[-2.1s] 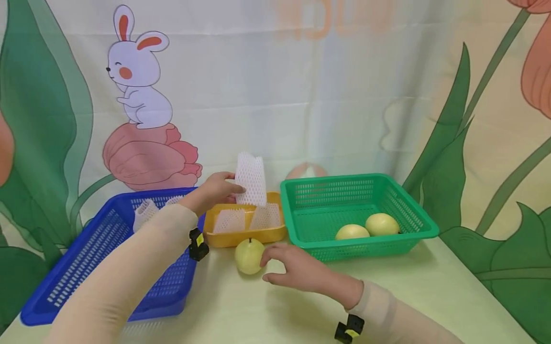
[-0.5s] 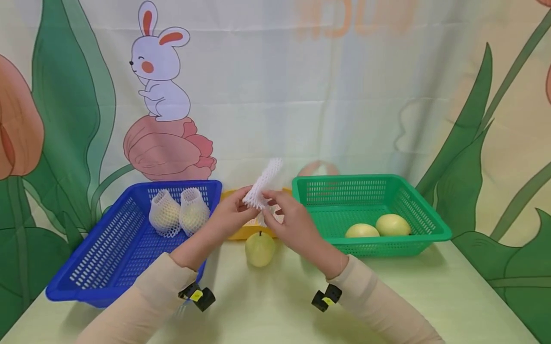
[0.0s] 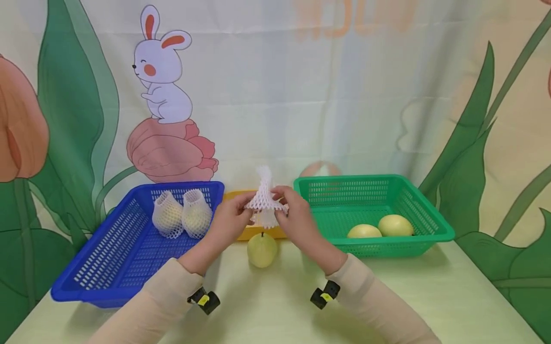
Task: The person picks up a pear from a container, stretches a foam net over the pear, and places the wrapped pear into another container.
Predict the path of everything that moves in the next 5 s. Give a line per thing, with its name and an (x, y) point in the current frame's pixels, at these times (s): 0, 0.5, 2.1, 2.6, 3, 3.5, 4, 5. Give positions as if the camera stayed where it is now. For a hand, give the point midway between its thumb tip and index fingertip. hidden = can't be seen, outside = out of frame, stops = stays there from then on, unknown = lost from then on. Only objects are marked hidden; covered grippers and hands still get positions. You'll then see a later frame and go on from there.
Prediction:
white foam net: (265, 199) (265, 204) (268, 244) (267, 250) (267, 254) (265, 255) (268, 253) (270, 251)
left hand: (253, 198) (241, 208) unknown
right hand: (270, 197) (283, 196) (275, 253) (279, 256) (281, 260) (279, 262) (281, 268) (283, 268)

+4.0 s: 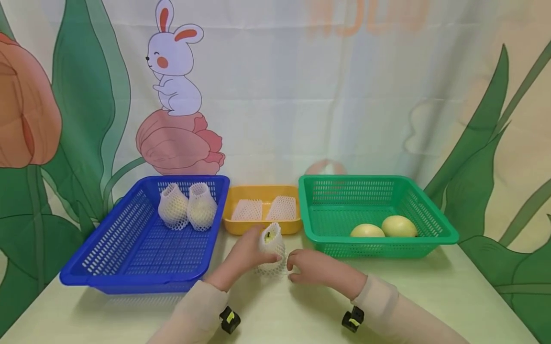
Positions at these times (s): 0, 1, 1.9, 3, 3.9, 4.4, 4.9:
yellow pear: (270, 251) (272, 248) (269, 193) (202, 194) (199, 222) stops
white foam net: (271, 248) (274, 245) (269, 194) (201, 195) (198, 224) stops
left hand: (268, 236) (269, 236) (264, 186) (206, 192) (202, 216) stops
right hand: (284, 263) (286, 264) (278, 259) (214, 252) (198, 265) stops

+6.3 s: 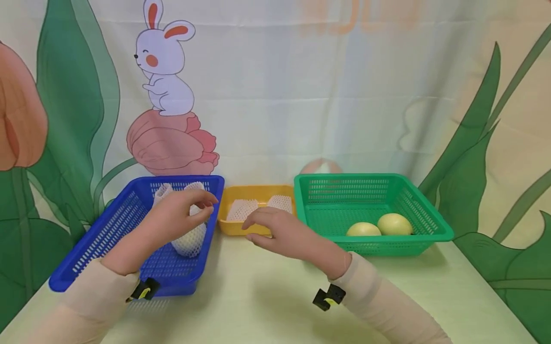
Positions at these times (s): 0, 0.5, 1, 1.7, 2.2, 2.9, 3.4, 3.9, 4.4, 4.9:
yellow pear: (394, 226) (394, 226) (394, 226) (394, 226) (394, 226) (382, 222) (381, 203) (367, 184) (341, 180) (298, 200)
left hand: (216, 204) (248, 207) (283, 217) (311, 233) (312, 234) (312, 234) (313, 234) (313, 234) (313, 231) (285, 259)
right hand: (243, 227) (277, 200) (315, 176) (352, 186) (366, 202) (369, 207) (366, 193) (346, 178) (325, 175) (288, 194)

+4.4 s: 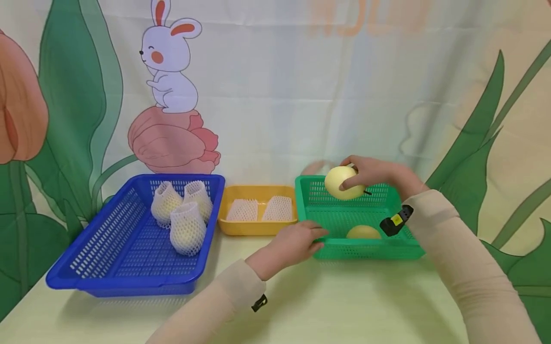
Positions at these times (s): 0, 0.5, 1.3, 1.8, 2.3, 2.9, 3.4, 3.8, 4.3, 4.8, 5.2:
yellow pear: (344, 183) (301, 201) (272, 226) (267, 237) (266, 244) stops
left hand: (314, 233) (287, 260) (247, 259) (245, 268) (239, 271) (234, 271) (233, 250) (238, 229) (244, 208) (253, 190) (264, 186)
right hand: (327, 178) (290, 195) (263, 216) (257, 224) (256, 229) (256, 230) (259, 226) (260, 235) (261, 248) (260, 261) (259, 271)

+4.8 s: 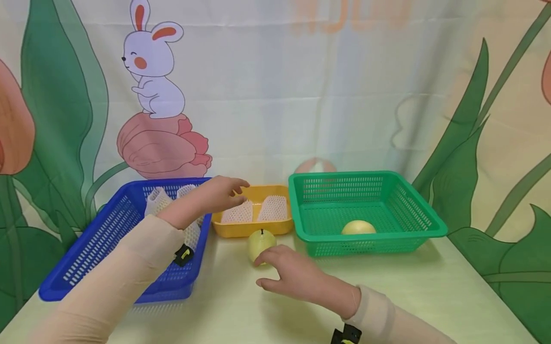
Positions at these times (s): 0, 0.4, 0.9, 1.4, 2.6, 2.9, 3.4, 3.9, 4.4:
white foam net: (273, 208) (273, 208) (273, 208) (273, 208) (267, 192) (257, 174) (248, 194) (256, 202) (259, 205)
left hand: (245, 192) (256, 187) (265, 195) (265, 208) (256, 188) (247, 176) (242, 195) (255, 201) (253, 207)
right hand: (254, 263) (254, 273) (254, 279) (255, 280) (261, 263) (263, 241) (254, 209) (256, 203) (259, 204)

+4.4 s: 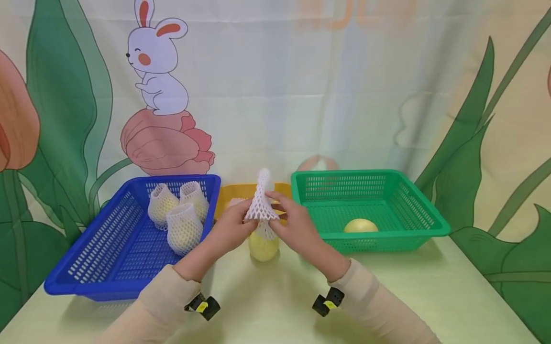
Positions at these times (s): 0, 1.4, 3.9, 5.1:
white foam net: (263, 203) (265, 231) (267, 253) (271, 248)
left hand: (256, 205) (245, 234) (250, 256) (267, 236)
right hand: (262, 202) (269, 240) (280, 260) (285, 265)

